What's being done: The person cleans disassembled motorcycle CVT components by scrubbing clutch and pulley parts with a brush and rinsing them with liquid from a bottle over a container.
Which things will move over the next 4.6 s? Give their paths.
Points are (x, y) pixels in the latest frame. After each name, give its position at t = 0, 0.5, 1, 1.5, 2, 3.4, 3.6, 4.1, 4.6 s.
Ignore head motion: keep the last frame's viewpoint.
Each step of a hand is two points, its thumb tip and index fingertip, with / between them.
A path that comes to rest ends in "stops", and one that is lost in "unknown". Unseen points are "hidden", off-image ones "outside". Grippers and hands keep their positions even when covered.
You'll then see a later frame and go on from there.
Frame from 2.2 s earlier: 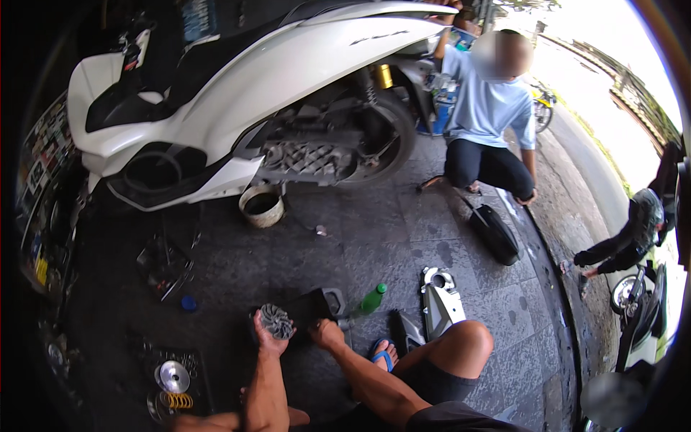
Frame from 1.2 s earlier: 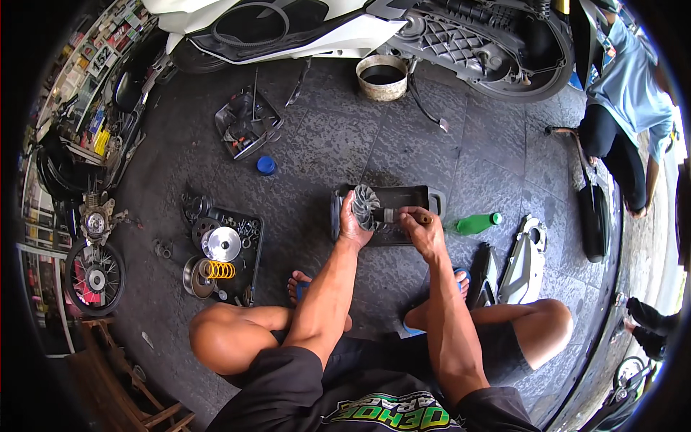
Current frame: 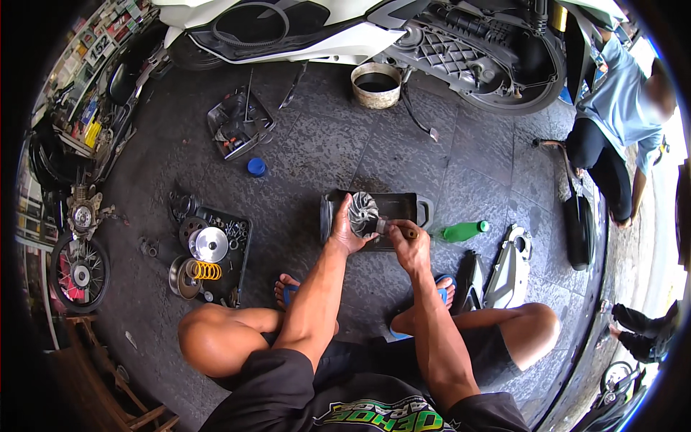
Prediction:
finned metal pulley face: (363, 214) (354, 211) (361, 208) (363, 211) (363, 216) (362, 217) (354, 213) (349, 207) (346, 211)
wooden-handled brush: (393, 229) (392, 230) (393, 225) (396, 219) (396, 217) (403, 213) (390, 214) (394, 222) (381, 224)
left hand: (346, 193)/(370, 199) (339, 194)/(363, 197) (344, 194)/(364, 194) (352, 197)/(368, 197) (349, 196)/(370, 202) (348, 193)/(373, 204) (342, 192)/(365, 200) (331, 187)/(357, 198) (334, 196)/(356, 202)
right hand: (393, 226)/(391, 223) (395, 226)/(394, 224) (393, 222)/(392, 220) (396, 217)/(395, 214) (398, 212)/(395, 209) (397, 207)/(396, 203) (388, 209)/(384, 205) (386, 221)/(390, 215) (387, 222)/(383, 217)

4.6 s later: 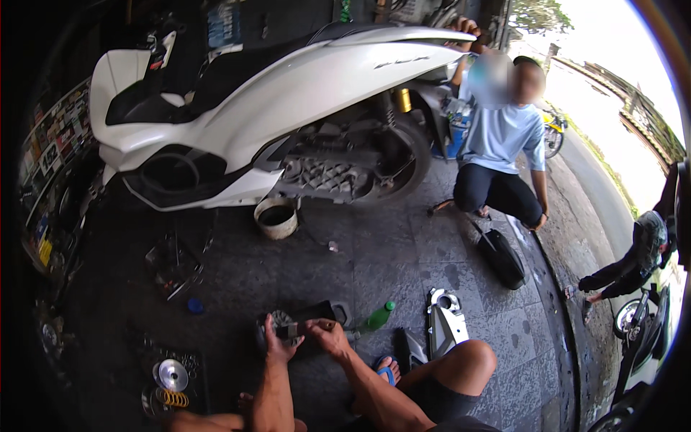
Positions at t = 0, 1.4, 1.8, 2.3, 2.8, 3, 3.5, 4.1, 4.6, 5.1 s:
finned metal pulley face: (281, 325) (284, 321) (288, 321) (282, 327) (289, 323) (293, 322) (298, 320) (303, 322) (295, 321) (292, 319)
wooden-handled brush: (306, 327) (315, 325) (321, 326) (344, 320) (339, 327) stops
green plastic bottle: (377, 319) (377, 319) (377, 319) (377, 319) (382, 315) (385, 302) (324, 310) (315, 314) (311, 317) (313, 321)
left hand: (267, 315)/(287, 316) (267, 310)/(284, 304) (270, 312)/(289, 307) (267, 312)/(289, 316) (268, 310)/(293, 313) (276, 308)/(300, 309) (276, 304)/(304, 305) (287, 305)/(306, 305) (286, 304)/(298, 306) (278, 303)/(291, 305)
right hand: (313, 325)/(310, 322) (318, 325)/(317, 322) (321, 326)/(320, 322) (347, 316)/(351, 318) (393, 314)/(368, 320) (397, 297)/(381, 301) (337, 317)/(347, 293) (329, 320)/(338, 302) (327, 323)/(337, 297) (324, 326)/(331, 310)

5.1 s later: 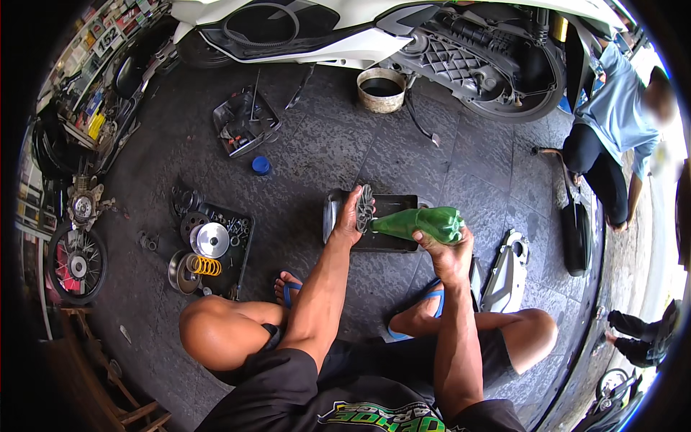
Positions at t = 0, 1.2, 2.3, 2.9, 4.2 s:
finned metal pulley face: (365, 208) (361, 209) (359, 207) (376, 205) (381, 200)
green plastic bottle: (421, 224) (444, 210) (447, 211) (449, 208) (442, 208)
left hand: (356, 186)/(369, 192) (352, 184)/(372, 192) (340, 179)/(360, 189) (354, 183)/(363, 185) (361, 190)/(375, 192)
right hand: (415, 231)/(427, 214) (431, 215)/(445, 205) (436, 216)/(446, 207) (445, 214)/(459, 205) (439, 214)/(450, 205)

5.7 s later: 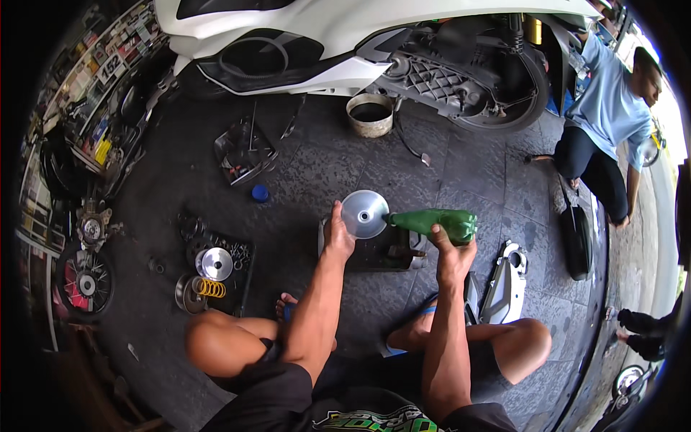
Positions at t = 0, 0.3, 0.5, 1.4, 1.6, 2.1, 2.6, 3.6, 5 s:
finned metal pulley face: (364, 214) (366, 217) (376, 223) (372, 224) (368, 227) (373, 227) (375, 229) (353, 220) (276, 179)
green plastic bottle: (436, 224) (431, 229) (436, 224) (453, 237) (451, 254) (450, 258) stops
left hand: (335, 202)/(350, 202) (338, 205)/(353, 205) (347, 208)/(360, 208) (348, 206)/(360, 209) (346, 211)/(357, 212) (357, 210)/(365, 213) (367, 213)/(372, 219) (334, 202)/(343, 206) (264, 162)/(269, 168)
right hand: (436, 226)/(448, 219) (430, 231)/(442, 223) (440, 228)/(450, 220) (469, 233)/(453, 233) (456, 248)/(448, 248) (454, 253)/(444, 254) (413, 248)/(411, 251) (432, 192)/(431, 194) (417, 208)/(441, 199)

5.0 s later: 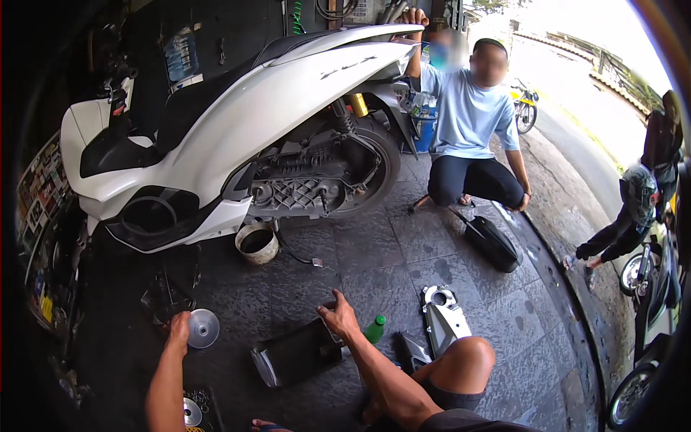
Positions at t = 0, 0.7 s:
finned metal pulley face: (201, 328) (174, 369)
left hand: (185, 316)/(191, 320) (155, 358)/(162, 359)

